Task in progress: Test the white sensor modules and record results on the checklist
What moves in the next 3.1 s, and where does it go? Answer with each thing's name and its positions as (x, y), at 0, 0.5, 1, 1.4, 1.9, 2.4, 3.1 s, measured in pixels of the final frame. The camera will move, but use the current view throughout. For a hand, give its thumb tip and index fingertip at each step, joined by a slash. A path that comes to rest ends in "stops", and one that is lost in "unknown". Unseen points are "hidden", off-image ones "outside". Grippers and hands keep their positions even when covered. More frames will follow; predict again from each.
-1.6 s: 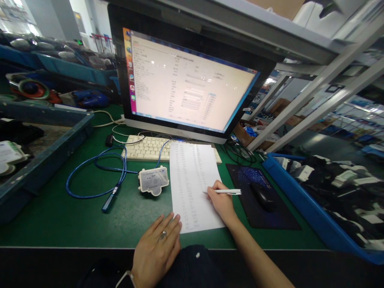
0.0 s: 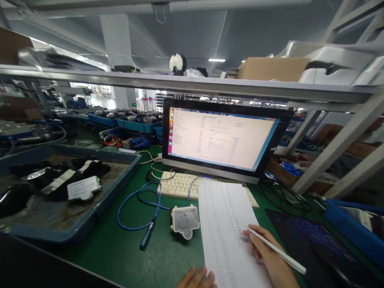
right hand: (251, 232)/(249, 230) (255, 235)/(257, 244) (252, 237)/(257, 243) (256, 241)/(263, 249) (254, 244)/(263, 254) stops

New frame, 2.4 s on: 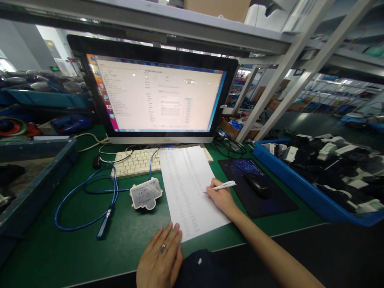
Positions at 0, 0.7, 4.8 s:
left hand: (175, 244)/(184, 233) (176, 244)/(184, 234) (169, 242)/(171, 221)

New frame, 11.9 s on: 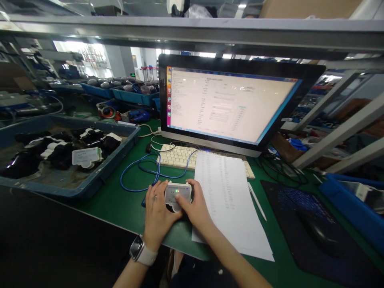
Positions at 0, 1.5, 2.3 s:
blue probe with cable: (144, 201) (169, 178) (172, 182)
left hand: (176, 203)/(168, 183) (169, 184)/(164, 173) (170, 189)/(170, 181)
right hand: (180, 197)/(186, 184) (175, 206)/(182, 179) (175, 206)/(182, 179)

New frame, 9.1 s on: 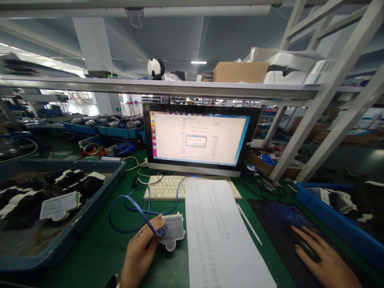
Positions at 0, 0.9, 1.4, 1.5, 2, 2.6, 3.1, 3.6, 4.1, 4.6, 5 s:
blue probe with cable: (161, 232) (161, 231) (160, 231) (160, 231) (161, 231) (161, 230) (161, 232) (161, 231) (162, 229) (160, 212) (160, 210)
left hand: (158, 235)/(164, 225) (158, 235)/(164, 225) (158, 234)/(164, 225) (158, 234)/(164, 225) (158, 234)/(165, 225) (158, 234)/(164, 225) (159, 234)/(164, 225) (159, 235)/(164, 224) (159, 233)/(165, 224) (163, 221)/(159, 211) (163, 222)/(159, 211)

